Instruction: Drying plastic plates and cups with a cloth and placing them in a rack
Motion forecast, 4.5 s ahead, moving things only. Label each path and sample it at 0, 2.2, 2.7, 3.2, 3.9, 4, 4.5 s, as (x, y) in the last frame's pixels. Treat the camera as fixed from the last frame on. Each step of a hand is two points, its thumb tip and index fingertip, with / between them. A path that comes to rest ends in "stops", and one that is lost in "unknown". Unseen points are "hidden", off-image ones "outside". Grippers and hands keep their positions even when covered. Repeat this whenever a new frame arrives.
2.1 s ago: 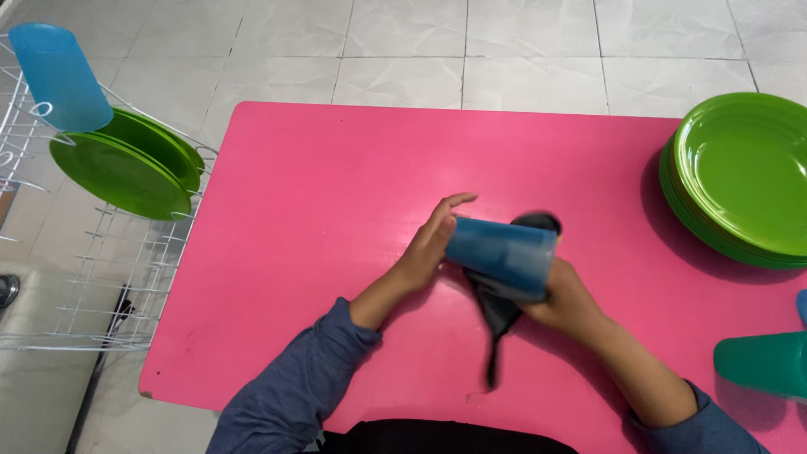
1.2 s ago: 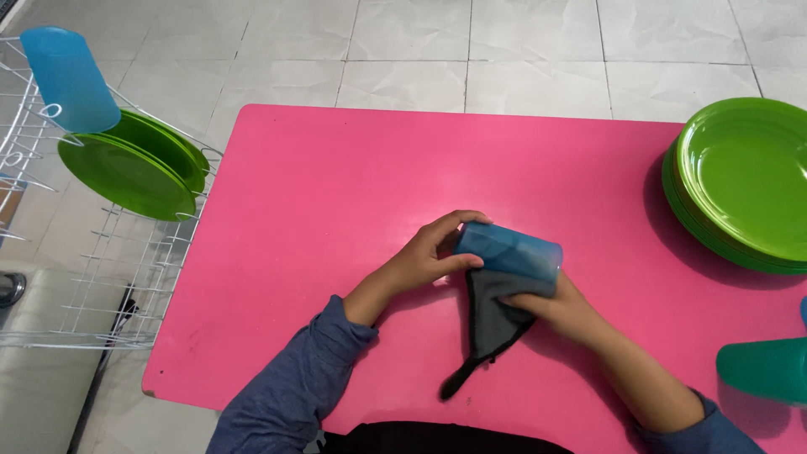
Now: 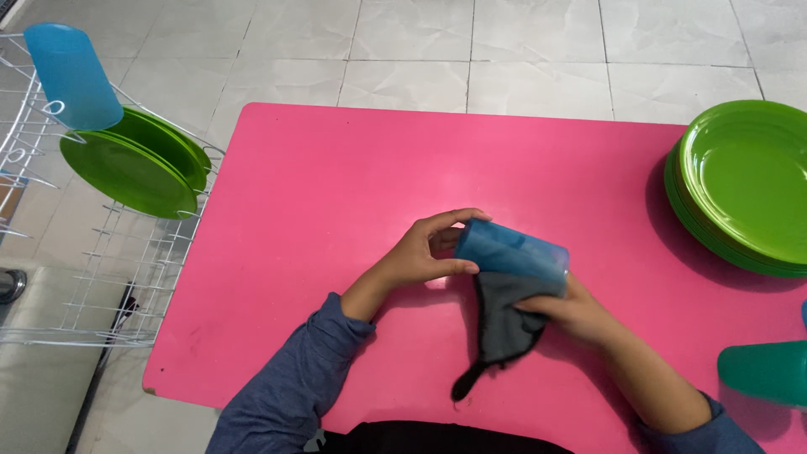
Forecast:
blue plastic cup: (512, 257) (32, 117) (73, 129) stops
grey and yellow cloth: (507, 315) hidden (499, 269) (481, 276) (477, 270) stops
green plastic plate: (753, 180) (753, 180) (753, 180) (753, 180) (753, 180) (753, 180) (773, 169)
left hand: (477, 274)/(484, 214) (19, 92)/outside (103, 125)/outside (398, 221)/(393, 185) (407, 225)/(405, 203) (406, 225)/(406, 203) (413, 223)/(413, 202)

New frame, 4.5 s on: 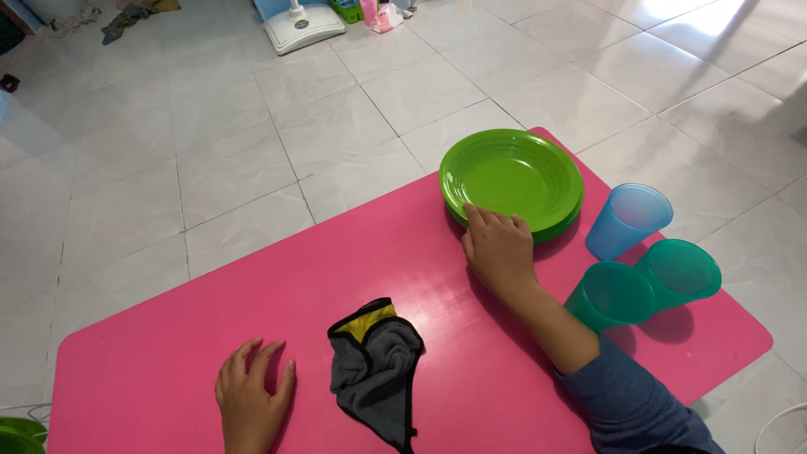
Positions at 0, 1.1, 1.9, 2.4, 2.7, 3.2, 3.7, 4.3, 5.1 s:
grey and yellow cloth: (376, 366) (376, 366) (406, 290) (339, 319) (373, 348) (340, 332) (393, 297) (395, 350) (383, 361)
green plastic plate: (512, 180) (341, 313) (281, 302) (402, 315) (364, 314) (391, 319) (391, 322) (377, 319) (382, 316)
left hand: (290, 366)/(280, 345) (273, 356)/(291, 334) (180, 370)/(216, 330) (292, 354)/(328, 324) (261, 361)/(295, 329) (290, 356)/(328, 328) (284, 363)/(322, 332) (273, 364)/(309, 331) (272, 355)/(314, 326)
right hand: (469, 231)/(467, 205) (362, 395)/(330, 395) (413, 303)/(401, 271) (350, 371)/(315, 342) (388, 400)/(358, 361) (350, 404)/(311, 362) (393, 358)/(377, 307) (400, 412)/(379, 370) (395, 428)/(370, 382)

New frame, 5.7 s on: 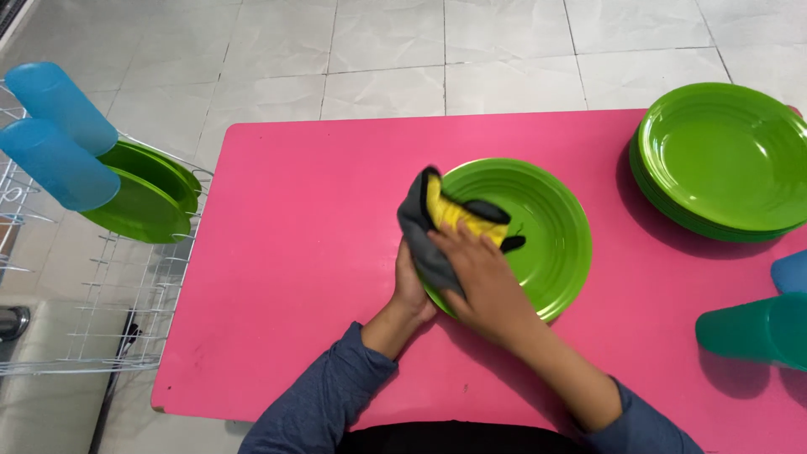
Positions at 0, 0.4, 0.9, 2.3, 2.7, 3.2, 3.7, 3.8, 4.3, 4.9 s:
grey and yellow cloth: (448, 227) (518, 254) (445, 245) (491, 284) (487, 207) (490, 281) (503, 197) (507, 196) (512, 191) (504, 299)
right hand: (442, 289)/(433, 235) (514, 312)/(514, 260) (450, 304)/(432, 260) (489, 352)/(478, 295) (490, 274)/(479, 213) (505, 342)/(481, 295) (483, 250)/(489, 189) (484, 248)/(493, 186) (486, 244)/(503, 183) (508, 345)/(490, 295)

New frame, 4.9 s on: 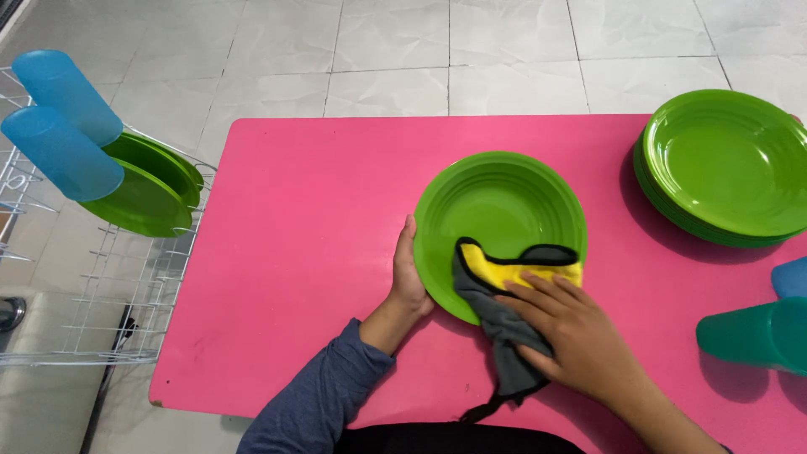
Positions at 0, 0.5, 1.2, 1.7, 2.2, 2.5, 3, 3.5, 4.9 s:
grey and yellow cloth: (511, 303) (455, 252) (469, 245) (541, 263) (458, 252) (498, 290) (474, 243) (538, 272) (521, 241)
green plastic plate: (501, 238) (516, 248) (513, 252) (500, 240) (511, 248) (499, 237) (518, 257) (506, 247) (525, 264)
left hand: (411, 218)/(450, 210) (425, 221)/(464, 218) (426, 221)/(466, 218) (415, 219)/(453, 215) (423, 223)/(457, 217) (413, 217)/(448, 209) (429, 222)/(467, 217) (416, 225)/(456, 216) (440, 228)/(481, 224)
right hand: (514, 349)/(497, 298) (445, 293)/(440, 238) (457, 289)/(454, 235) (528, 302)/(536, 254) (447, 291)/(445, 242) (491, 331)/(486, 285) (463, 283)/(461, 231) (533, 304)/(534, 261) (516, 278)/(514, 222)

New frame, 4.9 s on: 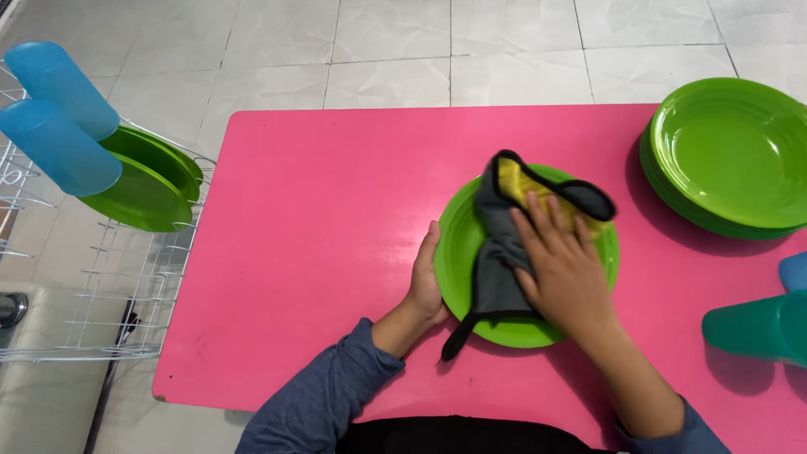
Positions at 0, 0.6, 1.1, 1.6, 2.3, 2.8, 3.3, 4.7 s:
grey and yellow cloth: (522, 232) (451, 270) (554, 200) (469, 238) (438, 277) (548, 233) (451, 297) (552, 217)
green plastic plate: (526, 255) (519, 249) (520, 249) (514, 238) (509, 233) stops
left hand: (439, 219)/(481, 215) (428, 219)/(458, 214) (428, 219)/(471, 213) (423, 218)/(460, 204) (419, 221)/(461, 215) (415, 217)/(456, 206) (410, 216)/(441, 208) (412, 212)/(454, 204)
right hand: (517, 270)/(514, 213) (438, 303)/(431, 251) (525, 234)/(540, 177) (474, 279)/(459, 224) (442, 315)/(429, 264) (550, 282)/(555, 225) (466, 340)/(447, 288) (559, 251)/(569, 194)

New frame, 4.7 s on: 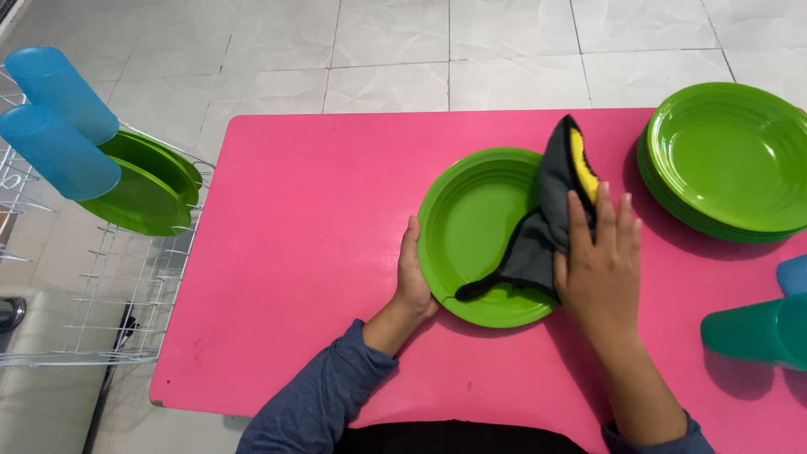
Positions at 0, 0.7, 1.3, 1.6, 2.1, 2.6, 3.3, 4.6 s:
grey and yellow cloth: (551, 221) (451, 263) (541, 197) (455, 239) (480, 275) (653, 247) (543, 212) (572, 228)
green plastic plate: (507, 237) (519, 244) (521, 252) (526, 251) (502, 234) (536, 228) (509, 247) (504, 249)
left hand: (412, 214)/(454, 207) (439, 238)/(462, 226) (432, 220)/(474, 214) (433, 218)/(476, 211) (406, 210)/(455, 208) (413, 214)/(452, 200) (418, 218)/(460, 212) (416, 223)/(451, 219)
right hand: (558, 254)/(567, 197) (460, 300)/(440, 247) (519, 234)/(536, 176) (447, 281)/(443, 222) (506, 307)/(481, 282) (639, 252)/(647, 233) (551, 222)/(614, 153) (575, 239)/(598, 216)

